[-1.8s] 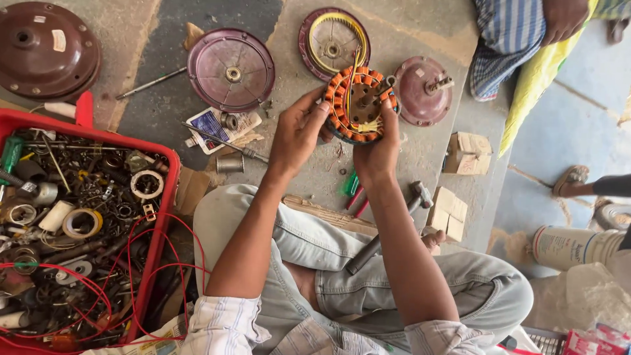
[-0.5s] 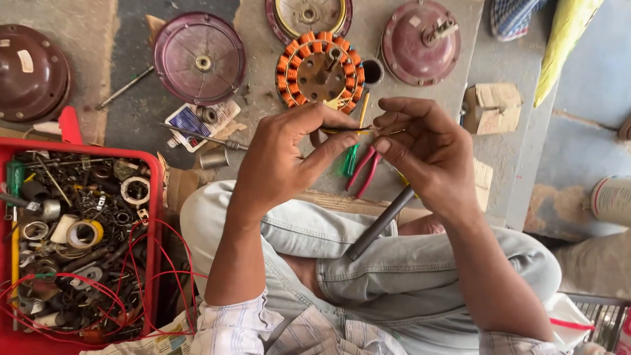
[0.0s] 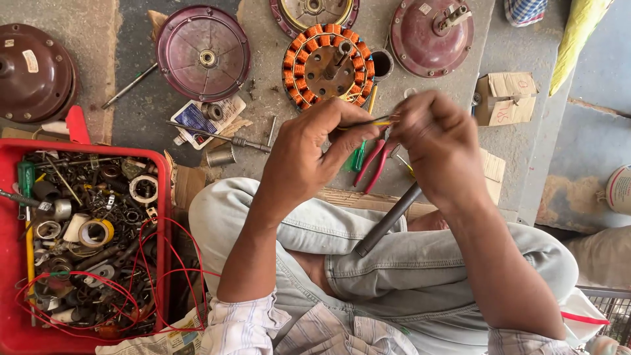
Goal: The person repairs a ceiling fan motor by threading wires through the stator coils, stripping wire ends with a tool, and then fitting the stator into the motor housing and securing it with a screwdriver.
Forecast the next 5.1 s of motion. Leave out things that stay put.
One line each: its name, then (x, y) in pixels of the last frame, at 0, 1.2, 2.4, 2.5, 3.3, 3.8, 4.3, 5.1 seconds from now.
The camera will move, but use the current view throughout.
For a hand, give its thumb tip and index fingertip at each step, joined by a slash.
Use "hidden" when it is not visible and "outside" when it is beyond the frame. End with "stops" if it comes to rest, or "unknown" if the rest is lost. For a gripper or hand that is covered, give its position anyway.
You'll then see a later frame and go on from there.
left hand: (369, 133)/(361, 120) (367, 137)/(363, 125) (365, 133)/(364, 124) (365, 133)/(363, 123) (362, 127)/(356, 124) (369, 134)/(364, 122) (360, 135)/(376, 115) (378, 108)/(388, 98)
right hand: (417, 109)/(414, 112) (398, 134)/(398, 130) (391, 139)/(400, 131) (394, 137)/(402, 131) (389, 129)/(398, 142) (393, 123)/(403, 129) (358, 150)/(374, 133) (385, 130)/(392, 124)

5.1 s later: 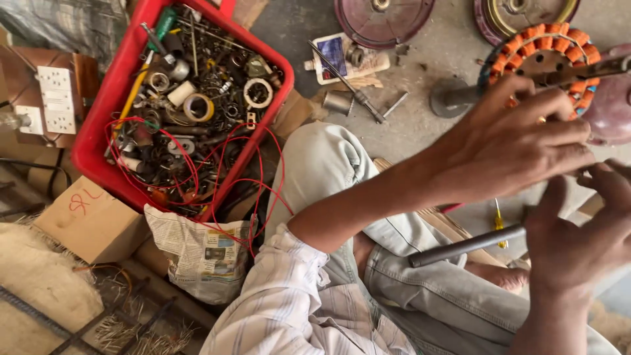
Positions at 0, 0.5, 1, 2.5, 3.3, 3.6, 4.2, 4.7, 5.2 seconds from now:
long red wire: (217, 187) (217, 187) (217, 187) (517, 236) (384, 292) (376, 295) (387, 323) (387, 316) (437, 257)
left hand: (560, 155)/(580, 151) (572, 149)/(554, 154) (225, 162)/(190, 150) (62, 175)/(46, 147) (405, 310)/(426, 280) (571, 217)/(584, 173) (523, 293)/(523, 280) (527, 309)/(523, 296) (445, 154)/(425, 109)
right hand: (558, 179)/(569, 177) (539, 186)/(546, 186) (547, 191)/(548, 190) outside outside outside (508, 345)/(518, 284) (610, 318)/(591, 296) outside

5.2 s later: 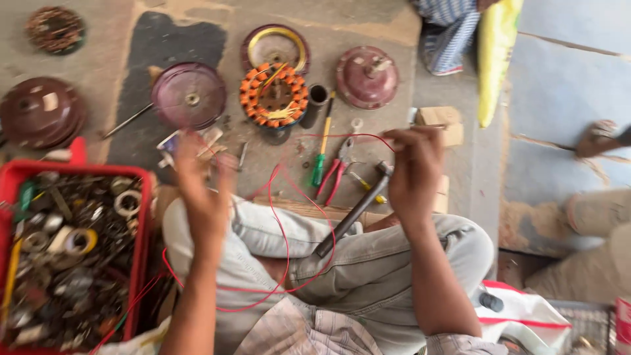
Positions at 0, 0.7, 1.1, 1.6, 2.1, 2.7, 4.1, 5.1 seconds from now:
fan stator with orange copper coils: (273, 96) (273, 96) (273, 96) (285, 93) (289, 90) (292, 89) (288, 89) (284, 91)
long red wire: (284, 237) (303, 177) (267, 212) (266, 213) (267, 199) (274, 199) (272, 198) (304, 187)
left hand: (226, 167)/(198, 150) (285, 127)/(282, 114) (283, 136)/(259, 118) (264, 120)/(254, 116) (261, 115)/(253, 112) (259, 114)/(252, 111) (254, 112)/(248, 110) (282, 101)/(270, 107)
right hand: (395, 149)/(384, 140) (324, 149)/(320, 138) (378, 101)/(367, 86) (302, 27)/(295, 23) (283, 26)/(272, 23) (272, 39)/(263, 39) (267, 43)/(257, 44) (277, 59)/(265, 9)

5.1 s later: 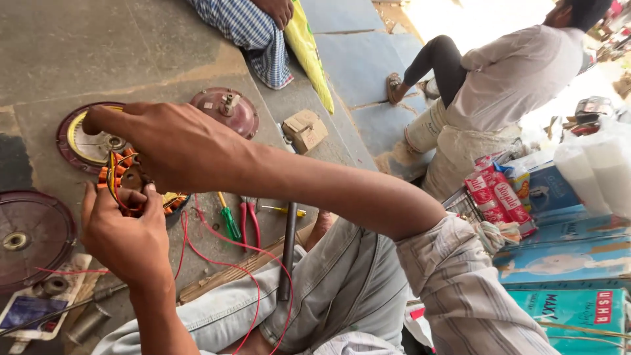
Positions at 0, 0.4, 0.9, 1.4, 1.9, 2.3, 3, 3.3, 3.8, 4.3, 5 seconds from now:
fan stator with orange copper coils: (133, 182) (124, 184) (118, 184) (138, 180) (141, 171) (134, 185) (130, 186) (132, 183) (131, 184) (135, 180) (130, 184)
long red wire: (251, 271) (247, 274) (242, 272) (235, 268) (245, 269) (248, 310) (239, 295) (242, 289) (239, 289) (231, 282) (233, 284)
left hand: (150, 198)/(139, 212) (145, 198)/(140, 208) (149, 197)/(140, 214) (153, 199)/(142, 213) (159, 196)/(146, 210) (133, 212)/(133, 201) (146, 203)/(151, 193) (147, 202)/(150, 192) (142, 205)/(148, 192) (149, 202)/(152, 188) (147, 206)/(145, 201)
right hand: (132, 163)/(85, 118) (115, 158)/(98, 134) (110, 169)/(108, 149) (193, 205)/(180, 193) (165, 197)/(158, 181) (175, 200)/(159, 184) (169, 197)/(160, 192) (174, 191)/(167, 183) (181, 180)/(166, 172) (189, 192)/(167, 184) (177, 200)/(152, 194)

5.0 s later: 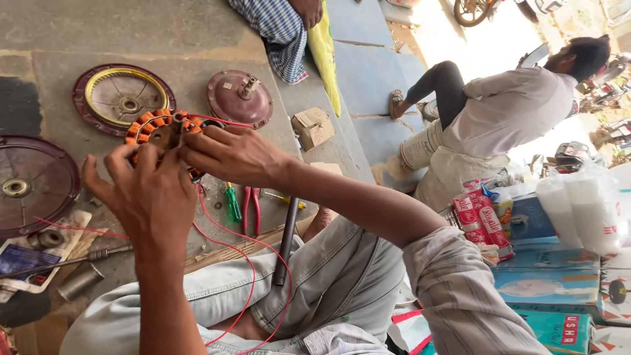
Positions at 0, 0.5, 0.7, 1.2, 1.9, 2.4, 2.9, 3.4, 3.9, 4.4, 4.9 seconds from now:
fan stator with orange copper coils: (166, 138) (172, 137) (171, 137) (169, 135) (178, 141) (160, 156) (179, 126) (182, 127) (176, 127) (179, 131) (177, 126)
long red wire: (248, 254) (247, 254) (246, 252) (251, 254) (240, 208) (221, 207) (232, 203) (224, 213) (224, 217) (232, 216) (229, 219)
left hand: (177, 164)/(175, 159) (182, 160)/(180, 159) (183, 163)/(182, 154) (176, 166)/(175, 160) (176, 146)/(154, 123) (145, 164)/(136, 155) (182, 140)/(181, 123) (179, 138)/(177, 122) (191, 127)/(184, 123) (187, 128)/(179, 126) (179, 133)/(173, 126)
right hand: (207, 163)/(186, 152) (196, 153)/(200, 130) (207, 161)/(193, 146) (207, 160)/(192, 144) (193, 157)/(205, 137) (194, 155)/(199, 140) (193, 168)/(198, 141) (195, 162)/(202, 140) (188, 154)/(201, 131) (187, 158)/(189, 122) (182, 153)/(184, 130)

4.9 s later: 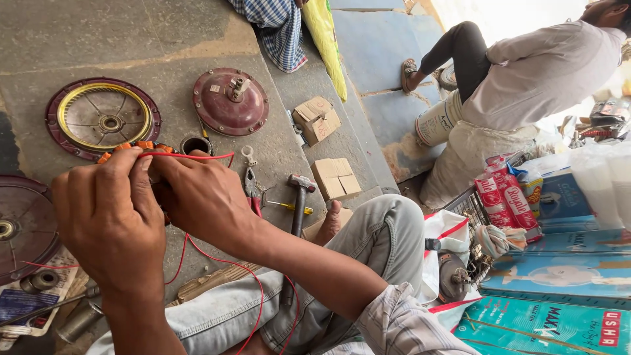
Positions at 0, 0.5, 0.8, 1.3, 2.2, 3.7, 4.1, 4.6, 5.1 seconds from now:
fan stator with orange copper coils: (140, 163) (140, 165) (139, 164) (135, 166) (139, 154) (134, 171) (148, 166) (138, 169) (154, 209)
long red wire: (212, 256) (207, 259) (205, 260) (203, 263) (212, 257) (218, 274) (224, 288) (218, 295) (227, 312)
left hand: (141, 174)/(133, 166) (148, 169)/(137, 163) (147, 173)/(143, 163) (148, 164)/(138, 164) (145, 180)/(136, 170) (147, 167)/(137, 167) (158, 165)/(143, 154) (152, 168)/(138, 155) (155, 182)/(133, 161)
right hand: (152, 189)/(151, 163) (152, 192)/(154, 170) (164, 197)/(164, 178) (150, 199)/(149, 173) (148, 185)/(152, 162) (161, 193)/(156, 161) (180, 191)/(168, 175) (178, 191)/(172, 182) (180, 191)/(181, 175)

